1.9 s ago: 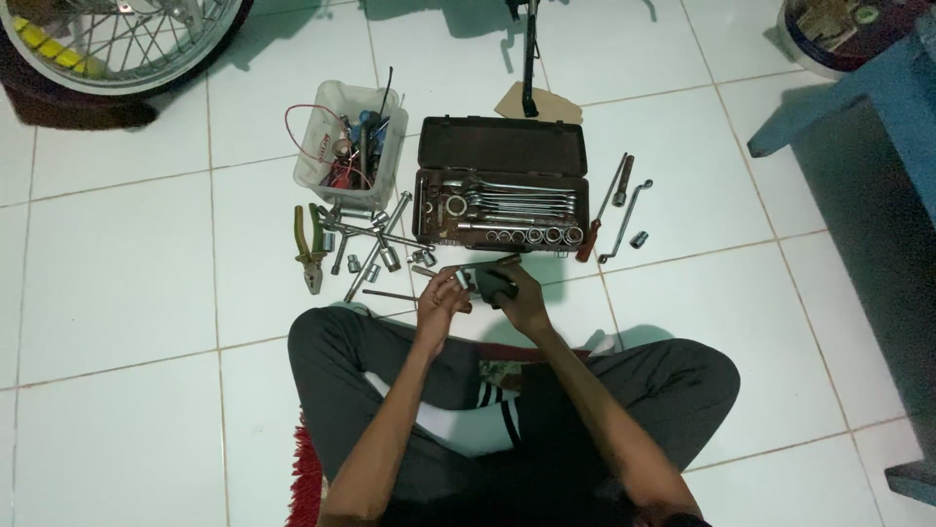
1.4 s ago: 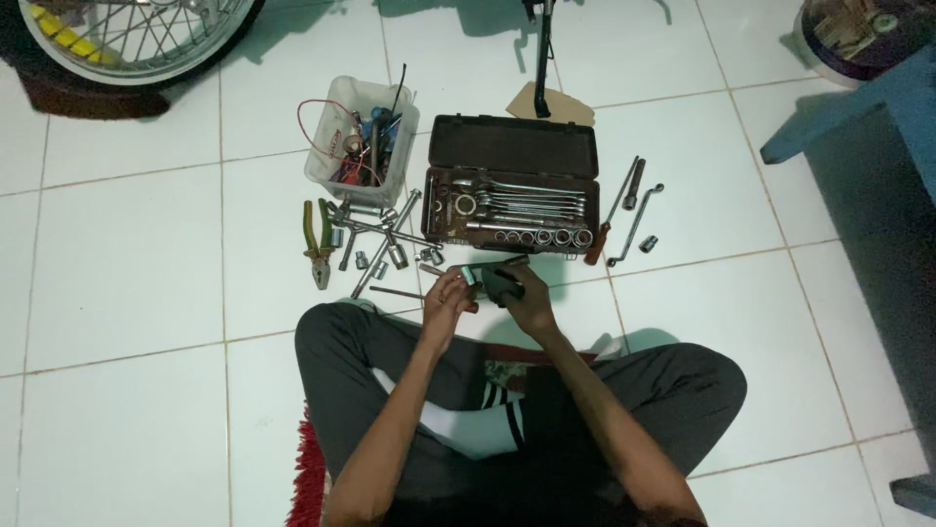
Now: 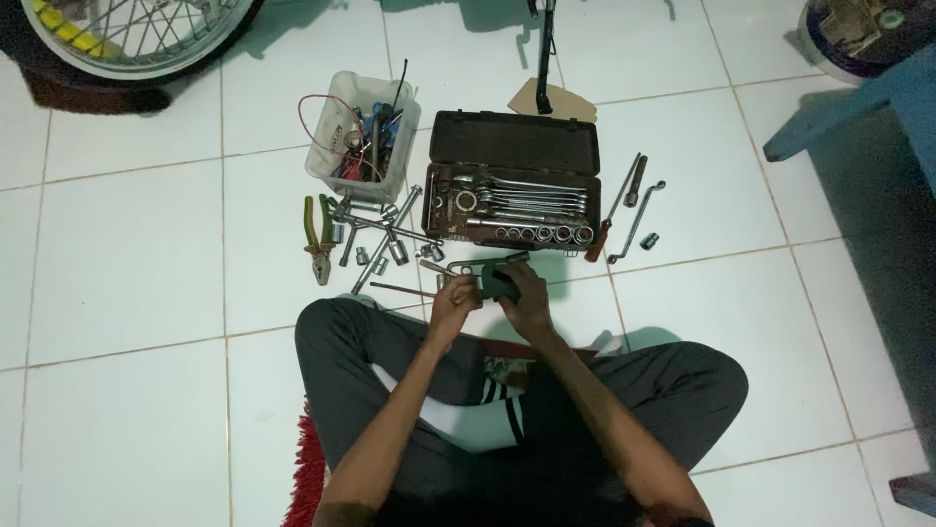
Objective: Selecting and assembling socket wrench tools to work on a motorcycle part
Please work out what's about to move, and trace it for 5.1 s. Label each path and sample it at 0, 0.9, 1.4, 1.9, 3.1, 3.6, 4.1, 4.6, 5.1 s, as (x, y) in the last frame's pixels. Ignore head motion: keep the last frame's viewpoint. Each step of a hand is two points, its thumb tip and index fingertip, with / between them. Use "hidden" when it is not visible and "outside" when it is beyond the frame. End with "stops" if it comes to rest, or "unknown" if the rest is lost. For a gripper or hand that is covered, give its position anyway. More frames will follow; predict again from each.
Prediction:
dark green and yellow scouring sponge: (497, 283) (541, 261) (503, 283) (499, 285) (514, 282) (499, 290) stops
left hand: (479, 297)/(476, 278) (464, 283)/(458, 266) (479, 294)/(476, 276) (478, 289)/(477, 277) (486, 302)/(482, 278) (474, 293)/(475, 274) stops
right hand: (497, 288)/(496, 267) (539, 266)/(548, 242) (497, 291)/(502, 269) (497, 295)/(497, 269) (509, 285)/(514, 267) (495, 298)/(500, 273) (491, 298)/(493, 272) stops

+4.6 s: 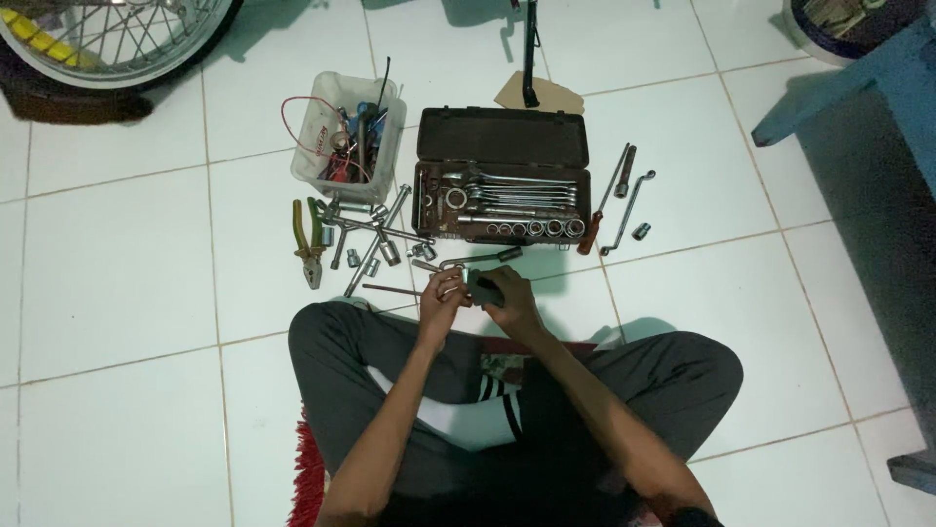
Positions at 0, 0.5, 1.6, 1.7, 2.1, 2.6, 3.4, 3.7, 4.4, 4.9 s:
dark green and yellow scouring sponge: (483, 288) (484, 287) (486, 289) (484, 290) (487, 286) (489, 280) (496, 268) (484, 288) (499, 271) (495, 279)
left hand: (464, 288)/(458, 270) (465, 287)/(462, 268) (459, 284)/(454, 267) (458, 284)/(453, 266) (467, 288)/(459, 268) (469, 289)/(462, 271) (468, 284)/(462, 264) (448, 278)/(442, 264) (471, 287)/(469, 268) (470, 286)/(469, 270)
right hand: (480, 296)/(477, 275) (483, 296)/(476, 275) (482, 298)/(477, 274) (479, 300)/(474, 275) (488, 297)/(482, 271) (486, 283)/(484, 259) (493, 272)/(493, 249) (484, 298)/(476, 274) (496, 278)/(495, 254) (494, 284)/(493, 260)

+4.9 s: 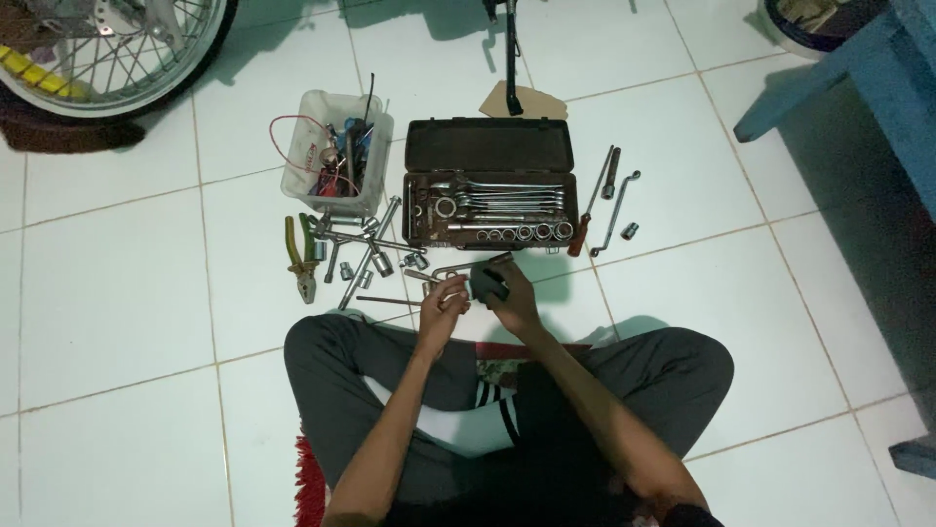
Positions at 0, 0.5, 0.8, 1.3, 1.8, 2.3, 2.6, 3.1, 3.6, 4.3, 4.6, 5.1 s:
dark green and yellow scouring sponge: (487, 284) (484, 289) (482, 289) (483, 287) (482, 288) (490, 284) (492, 269) (510, 260) (510, 261) (516, 299) stops
chrome socket: (467, 287) (462, 289) (460, 290) (464, 290) (461, 289) (469, 284) (468, 257) (486, 251) (486, 254) (482, 238) (498, 240) (515, 239)
left hand: (463, 292)/(461, 277) (464, 295)/(459, 279) (459, 294)/(456, 279) (465, 296)/(460, 278) (469, 299)/(463, 277) (468, 293)/(467, 270) (460, 255)/(455, 237) (491, 267)/(480, 233) (492, 269)/(478, 245) (478, 249)/(465, 229) (499, 256)/(488, 227) (512, 253)/(506, 227)
right hand: (486, 289)/(484, 265) (485, 292)/(483, 271) (479, 299)/(478, 272) (480, 293)/(480, 270) (481, 292)/(472, 280) (487, 281)/(475, 271) (495, 279)/(489, 248) (514, 273)/(509, 244) (507, 269)/(510, 242) (493, 267)/(495, 247) (503, 247)/(509, 226) (515, 251)/(523, 228)

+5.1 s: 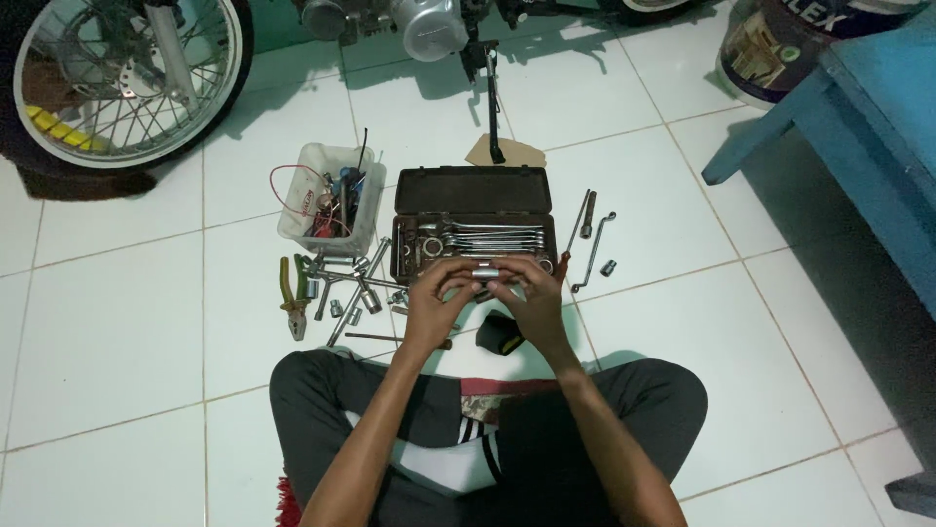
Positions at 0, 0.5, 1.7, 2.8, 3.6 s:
chrome socket: (486, 272) (484, 265) (486, 257) hidden (470, 259)
left hand: (483, 285)/(477, 261) (479, 276)/(475, 256) (477, 261)/(480, 244) (489, 273)/(495, 261) (463, 261)/(465, 247)
right hand: (486, 284)/(493, 262) (486, 273)/(489, 257) (486, 262)/(486, 248) (497, 273)/(495, 268) (467, 264)/(470, 259)

